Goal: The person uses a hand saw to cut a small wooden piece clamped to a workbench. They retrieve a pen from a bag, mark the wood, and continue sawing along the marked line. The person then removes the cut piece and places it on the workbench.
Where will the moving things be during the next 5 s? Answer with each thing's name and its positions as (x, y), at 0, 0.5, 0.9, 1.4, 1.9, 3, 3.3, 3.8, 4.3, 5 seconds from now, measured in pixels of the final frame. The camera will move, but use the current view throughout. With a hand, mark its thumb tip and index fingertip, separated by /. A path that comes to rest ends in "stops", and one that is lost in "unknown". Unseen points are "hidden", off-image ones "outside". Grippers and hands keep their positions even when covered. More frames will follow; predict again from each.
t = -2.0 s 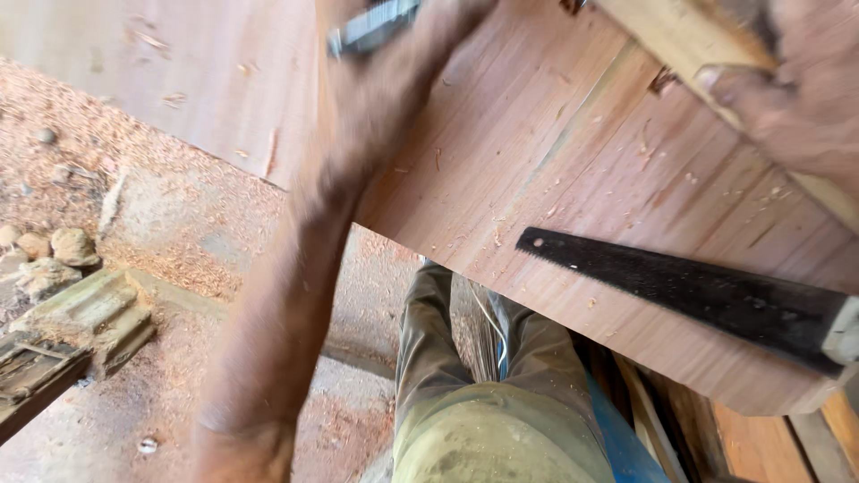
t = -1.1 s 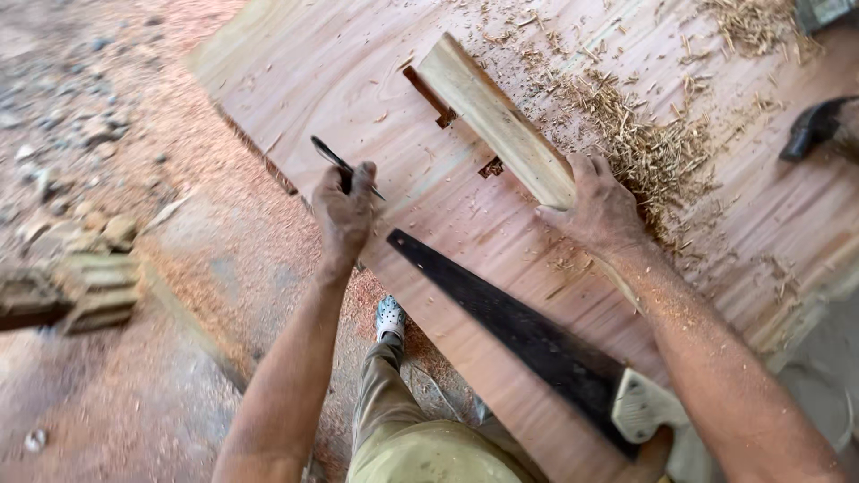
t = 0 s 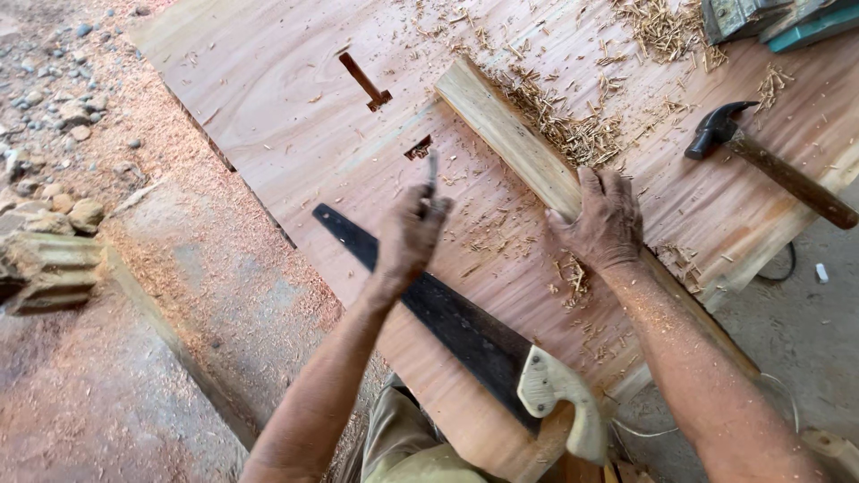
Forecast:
black and silver pen: (431, 181) (495, 220) (508, 227) (505, 222) (505, 222) (505, 222) (505, 222) (505, 222) (505, 222) (509, 214)
long narrow wooden plank with bark edge: (584, 215) (553, 201) (550, 203) (556, 213) (565, 210) (560, 225) (563, 220) (574, 202) (578, 201) (568, 209)
left hand: (442, 199)/(434, 201) (505, 228)/(483, 220) (506, 268)/(478, 254) (565, 404)/(526, 381) (595, 432)/(566, 374) (552, 369)/(510, 351) (557, 369)/(513, 354) (556, 371)/(534, 350) (571, 374)/(543, 348) (568, 379)/(529, 350)
right hand: (550, 212)/(584, 168) (522, 207)/(556, 167) (524, 210)/(555, 167) (526, 212)/(557, 170) (538, 212)/(571, 165) (520, 222)/(545, 169) (525, 219)/(551, 168) (542, 205)/(571, 166) (547, 203)/(579, 167) (534, 211)/(564, 176)

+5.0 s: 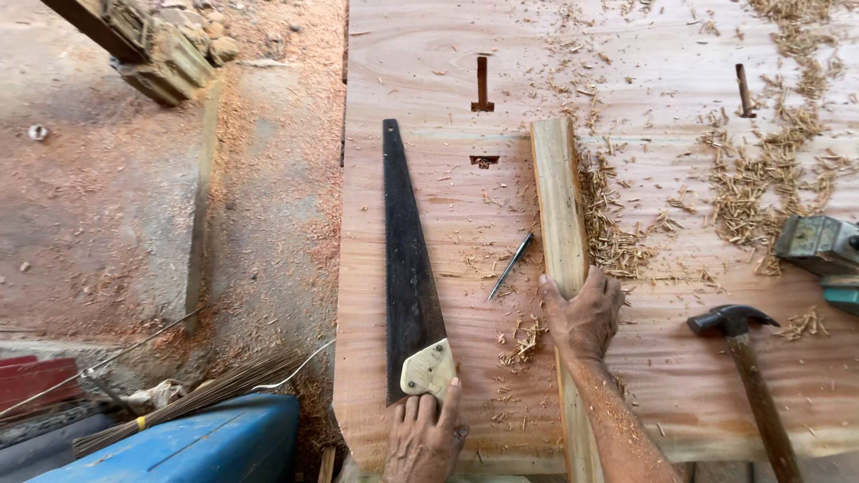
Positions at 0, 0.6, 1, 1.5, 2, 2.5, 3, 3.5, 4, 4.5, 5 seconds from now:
black and silver pen: (520, 264) (527, 263) (513, 289) (484, 267) (399, 102) (404, 88) (401, 91) (392, 86) (393, 97) (455, 87) (467, 83)
long narrow wooden plank with bark edge: (570, 302) (590, 308) (584, 306) (585, 314) (593, 325) (595, 338) (551, 280) (535, 276) (524, 269) stops
left hand: (466, 429)/(454, 380) (516, 289)/(516, 274) (516, 289)/(513, 292) (486, 283)/(497, 286) (424, 112)/(422, 106) (425, 105)/(417, 81) (421, 109)/(417, 88) (415, 114)/(413, 91) (417, 124)/(426, 105) (477, 111)/(476, 108) (486, 115)/(478, 102)
right hand: (543, 283)/(588, 275) (560, 292)/(614, 286) (558, 288)/(609, 281) (563, 293)/(618, 285) (569, 310)/(624, 301) (571, 323)/(621, 315) (514, 270)/(565, 243) (506, 267)/(553, 244) (501, 266)/(540, 237) (504, 275)/(536, 236) (503, 285)/(532, 233)

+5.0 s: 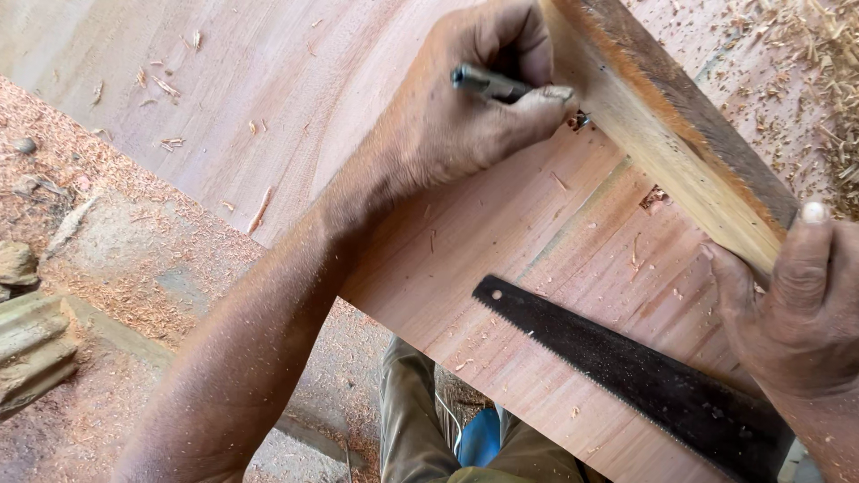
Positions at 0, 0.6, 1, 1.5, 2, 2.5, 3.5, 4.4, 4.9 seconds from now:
black and silver pen: (510, 91) (483, 52) outside outside (467, 8) (539, 61) (542, 55) (524, 363) (672, 32)
long narrow wooden plank with bark edge: (792, 255) (799, 259) (805, 251) (793, 252) (793, 257) (787, 266) (787, 256) outside outside
left hand: (568, 102)/(528, 89) (565, 71)/(519, 72) (533, 23)/(488, 38) (541, 21)/(507, 47) (536, 35)/(523, 71) (526, 54)/(513, 95) (519, 49)/(512, 62) (529, 347)/(511, 354) (650, 55)/(614, 59)
right hand: (724, 262)/(808, 211) (726, 268)/(812, 221) (732, 264)/(823, 217) (724, 268)/(782, 209) (719, 270)/(776, 208) (716, 278)/(779, 214) (719, 269)/(796, 217) (805, 241)/outside (813, 251)/outside

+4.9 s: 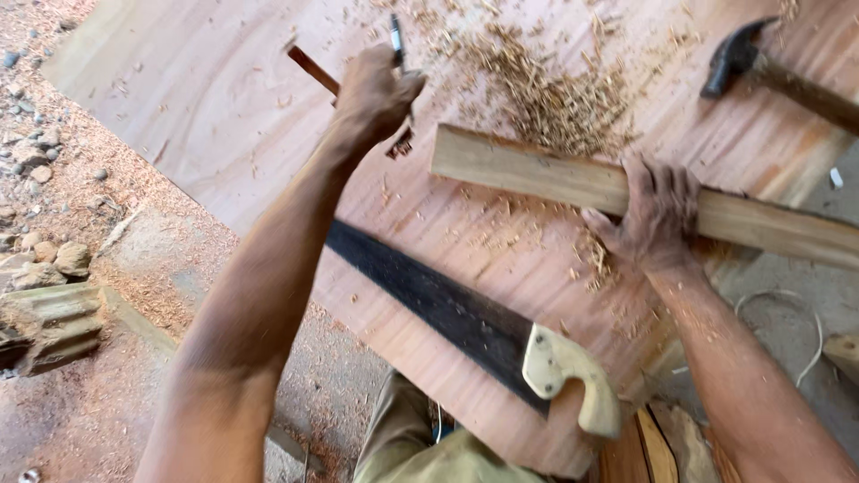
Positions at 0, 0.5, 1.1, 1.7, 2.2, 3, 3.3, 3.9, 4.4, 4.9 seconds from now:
black and silver pen: (400, 60) (440, 10) (440, 10) (440, 10) (440, 10) (440, 10) (440, 10) hidden hidden hidden
long narrow wooden plank with bark edge: (664, 204) (671, 202) (635, 190) (631, 183) (624, 183) (644, 230) (640, 252) (582, 226) (602, 258) (568, 240)
hand saw with dark blade and pale handle: (476, 333) (476, 333) (451, 310) (450, 309) (387, 318) outside outside outside (708, 443) (724, 400)
left hand: (416, 78)/(402, 82) (516, 70)/(496, 81) (599, 384)/(591, 352) (581, 405)/(534, 350) (515, 439)/(434, 419) outside outside outside outside/(845, 441) outside/(836, 388)
right hand: (583, 214)/(628, 155) (591, 217)/(635, 162) (566, 197)/(606, 146) (567, 201)/(610, 137) (568, 201)/(589, 143) (638, 329)/(569, 286) (675, 341)/(599, 325) (616, 289)/(564, 301) (639, 336)/(568, 369) (590, 314)/(555, 356)

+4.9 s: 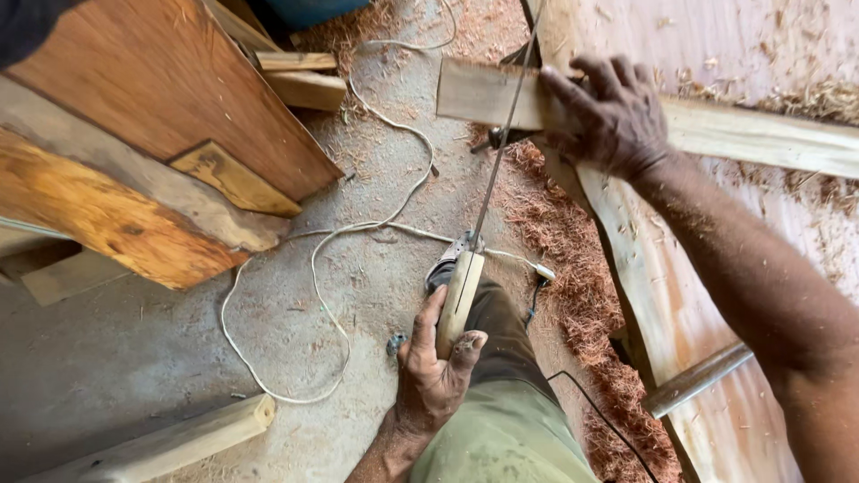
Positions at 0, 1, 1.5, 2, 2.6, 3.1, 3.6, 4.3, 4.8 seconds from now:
long narrow wooden plank with bark edge: (691, 127) (667, 123) (670, 121) (668, 123) (669, 122) (674, 123) (671, 121) (673, 120) (679, 121)
hand saw with dark blade and pale handle: (494, 174) (486, 244) (488, 250) (505, 202) (506, 210) (511, 161) (518, 135) (497, 230) (502, 189)
left hand: (479, 338)/(441, 288) (474, 422)/(433, 369) (477, 413)/(437, 361) (495, 361)/(454, 313) (500, 361)/(457, 316) (498, 319)/(461, 277) (505, 280)/(471, 246) (496, 376)/(454, 329) (492, 343)/(457, 303)
right hand: (547, 144)/(549, 73) (527, 136)/(530, 73) (527, 135)/(531, 81) (532, 129)/(531, 77) (526, 133)/(528, 59) (531, 128)/(555, 54) (523, 128)/(553, 64) (529, 126)/(557, 52) (528, 125)/(558, 54)

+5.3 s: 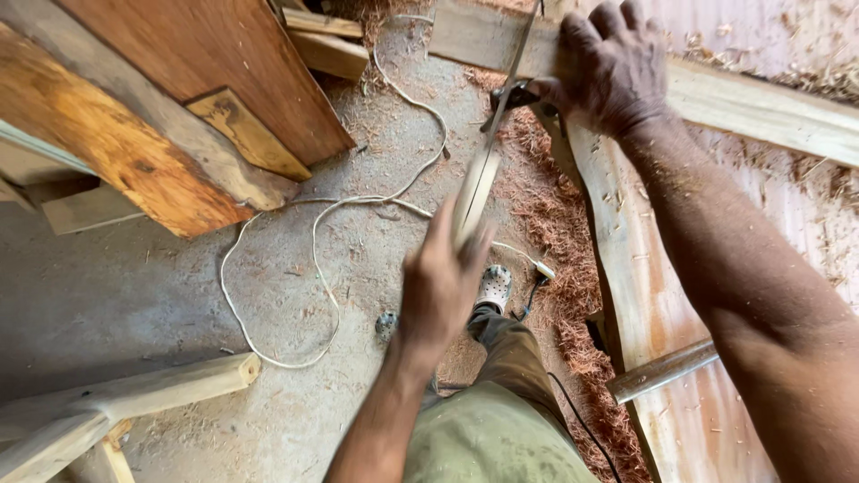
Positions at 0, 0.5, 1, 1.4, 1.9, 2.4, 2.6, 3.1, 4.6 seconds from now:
hand saw with dark blade and pale handle: (511, 81) (521, 51) outside (505, 92) (479, 175) (473, 188) (535, 21) (489, 142) (505, 87)
left hand: (479, 240)/(453, 204) (495, 201)/(466, 167) (506, 154)/(485, 131) (474, 247)/(449, 209) (447, 313)/(421, 269) (442, 333)/(416, 289) (491, 197)/(464, 161) (459, 284)/(437, 240) (468, 258)/(448, 221)

